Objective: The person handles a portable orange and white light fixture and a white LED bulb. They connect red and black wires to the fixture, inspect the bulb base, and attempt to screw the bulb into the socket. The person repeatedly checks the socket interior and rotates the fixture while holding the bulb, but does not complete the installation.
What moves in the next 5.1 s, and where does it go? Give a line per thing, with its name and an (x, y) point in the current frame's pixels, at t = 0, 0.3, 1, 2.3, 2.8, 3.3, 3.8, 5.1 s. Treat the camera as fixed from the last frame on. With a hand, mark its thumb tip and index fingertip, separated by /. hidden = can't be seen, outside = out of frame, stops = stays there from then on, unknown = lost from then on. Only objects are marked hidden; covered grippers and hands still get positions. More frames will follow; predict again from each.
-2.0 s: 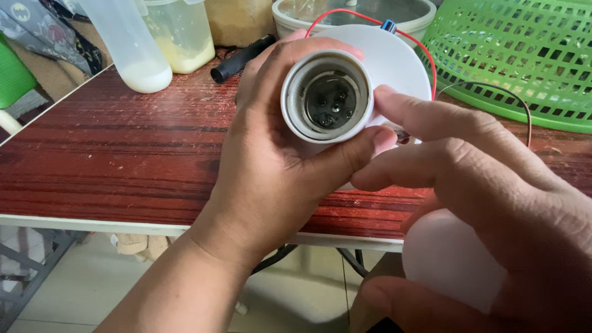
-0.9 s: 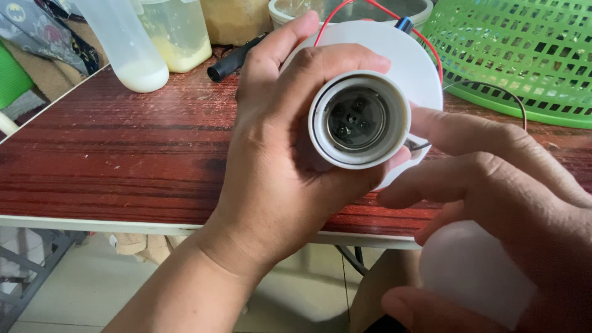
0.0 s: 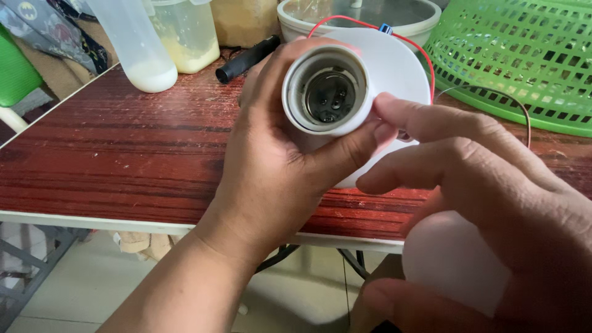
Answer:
orange and white light fixture: (354, 97) (353, 96) (350, 95) (381, 111) (382, 114) (385, 113) (391, 110) (366, 103)
white LED bulb: (455, 262) (454, 261) (450, 261) (486, 291) (489, 293) (493, 290) (497, 288) (501, 253)
left hand: (390, 127)/(348, 64) (385, 127)/(346, 63) (384, 125)/(348, 65) (416, 164)/(377, 86) (415, 161)/(385, 89) (418, 162)/(385, 87) (421, 165)/(387, 80) (400, 143)/(356, 77)
right hand: (372, 291)/(376, 181) (368, 297)/(375, 181) (371, 296)/(374, 183) (388, 298)/(410, 211) (400, 291)/(413, 217) (400, 297)/(415, 212) (406, 309)/(422, 206) (442, 261)/(455, 189)

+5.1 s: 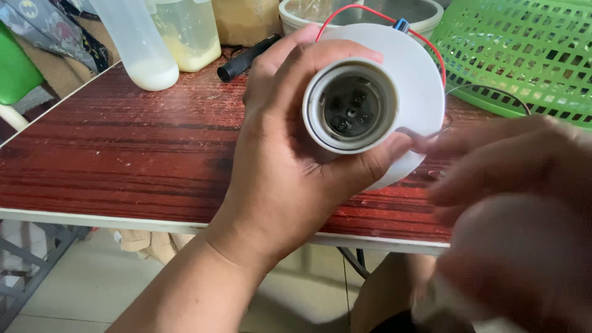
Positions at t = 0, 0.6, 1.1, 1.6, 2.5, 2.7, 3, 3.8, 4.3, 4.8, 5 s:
orange and white light fixture: (370, 104) (367, 105) (385, 114) (392, 118) (351, 95) stops
white LED bulb: (504, 254) (489, 231) (519, 162) (535, 172) (459, 195) (450, 188) (459, 186) (474, 171) (495, 194) (481, 166) (455, 162)
left hand: (404, 144)/(361, 78) (403, 152)/(354, 79) (423, 172)/(379, 88) (421, 181)/(403, 97) (383, 128)/(330, 61) (382, 132)/(336, 68) (388, 132)/(339, 72) (390, 135)/(337, 68) (390, 130)/(338, 70) (390, 130)/(340, 66) (384, 132)/(338, 66)
right hand: (445, 262)/(458, 190) (464, 184)/(452, 132) (498, 102)/(484, 110) (517, 155)/(496, 119) (431, 190)/(425, 129) (427, 204)/(426, 135) (431, 213)/(432, 131) (443, 222)/(448, 109) (440, 229)/(448, 103) (414, 257)/(449, 99) (384, 256)/(432, 108)

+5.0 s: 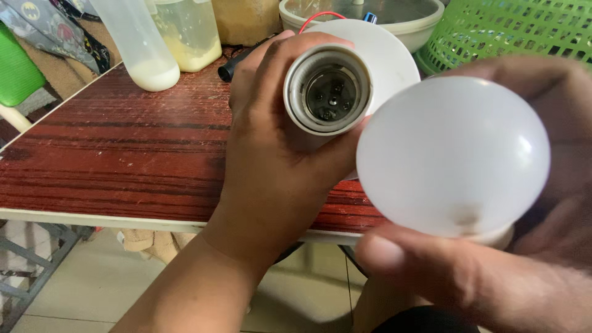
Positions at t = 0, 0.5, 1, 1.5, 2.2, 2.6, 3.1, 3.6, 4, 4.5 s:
orange and white light fixture: (352, 92) (342, 92) (334, 89) (325, 87) (326, 90) (345, 103) (355, 111) (355, 110) (358, 107) (357, 105)
white LED bulb: (453, 159) (444, 132) (437, 127) (418, 130) (427, 134) (478, 130) (499, 126) (485, 108) (486, 107) (490, 107)
left hand: (383, 130)/(337, 65) (380, 140)/(336, 60) (389, 136)/(336, 55) (384, 137)/(338, 54) (378, 142)/(338, 58) (381, 145)/(342, 60) (387, 155)/(358, 80) (401, 157)/(360, 80) (400, 157)/(360, 80) (400, 152)/(358, 78)
right hand: (382, 253)/(430, 107) (405, 221)/(465, 69) (384, 202)/(474, 49) (373, 212)/(447, 75) (378, 219)/(453, 65) (389, 204)/(488, 45) (579, 71)/(446, 98) outside/(456, 77) outside/(460, 83) outside/(463, 103)

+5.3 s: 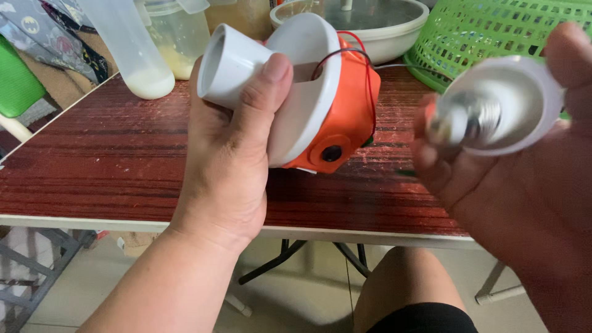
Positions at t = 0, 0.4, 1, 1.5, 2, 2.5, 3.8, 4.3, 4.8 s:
orange and white light fixture: (305, 95) (314, 101) (293, 92) (296, 94) (293, 95) (305, 101) (360, 130) (357, 129) (363, 113)
white LED bulb: (495, 108) (455, 196) (479, 211) (443, 193) (446, 141) (538, 131) (457, 240) (455, 235) (459, 222)
left hand: (272, 67)/(265, 43) (285, 56)/(287, 55) (235, 37)/(280, 34) (236, 23)/(299, 31) (230, 41)/(283, 39) (251, 45)/(284, 54) (307, 100)/(321, 74) (305, 81)/(320, 75) (316, 93)/(290, 64)
right hand: (570, 29)/(476, 72) (444, 108)/(418, 115) (421, 160)/(384, 77) (401, 129)/(381, 105) (444, 51)/(390, 74) (500, 47)/(451, 87) (425, 161)/(416, 155) (422, 152)/(408, 147) (428, 152)/(412, 127)

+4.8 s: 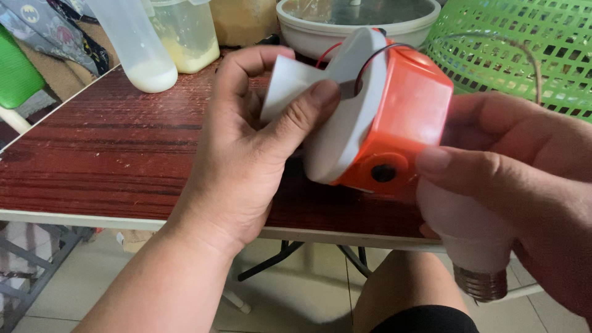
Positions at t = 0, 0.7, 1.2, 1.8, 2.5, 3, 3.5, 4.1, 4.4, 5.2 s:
orange and white light fixture: (372, 113) (361, 118) (365, 125) (360, 125) (359, 115) (354, 115) stops
white LED bulb: (468, 227) (465, 231) (467, 239) (467, 241) (471, 241) stops
left hand: (326, 92)/(298, 62) (312, 109)/(305, 93) (309, 147)/(300, 97) (302, 158)/(292, 94) (299, 129)/(293, 87) (293, 116)/(294, 98) (292, 117)/(295, 98) (305, 139)/(295, 88) (302, 133)/(293, 88) (305, 132)/(293, 84)
right hand: (437, 154)/(420, 128) (434, 162)/(423, 119) (448, 165)/(424, 128) (456, 166)/(421, 139) (460, 164)/(427, 135) (461, 161)/(432, 132) (459, 164)/(429, 134) (461, 164)/(433, 130) (461, 161)/(432, 121) (461, 165)/(434, 122)

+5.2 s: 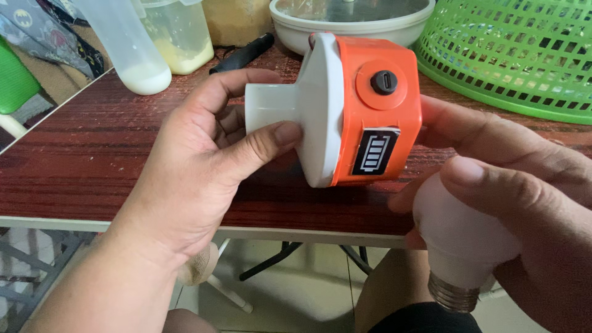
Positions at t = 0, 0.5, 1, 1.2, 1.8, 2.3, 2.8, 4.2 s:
orange and white light fixture: (344, 110) (344, 107) (347, 110) (346, 110) (348, 103) (336, 137) (346, 143) (347, 138)
white LED bulb: (463, 232) (462, 232) (467, 232) (467, 232) (471, 233) (474, 227) (472, 228) (483, 227)
left hand: (292, 130)/(281, 81) (290, 142)/(270, 61) (293, 146)/(277, 86) (294, 146)/(277, 87) (322, 81)/(308, 56) (373, 100)/(321, 81) (401, 108)/(321, 87) (372, 104)/(334, 38)
right hand: (452, 160)/(428, 117) (452, 163)/(424, 109) (458, 152)/(422, 111) (453, 152)/(421, 111) (460, 142)/(433, 133) (465, 133)/(429, 121) (457, 138)/(429, 130) (466, 124)/(443, 115)

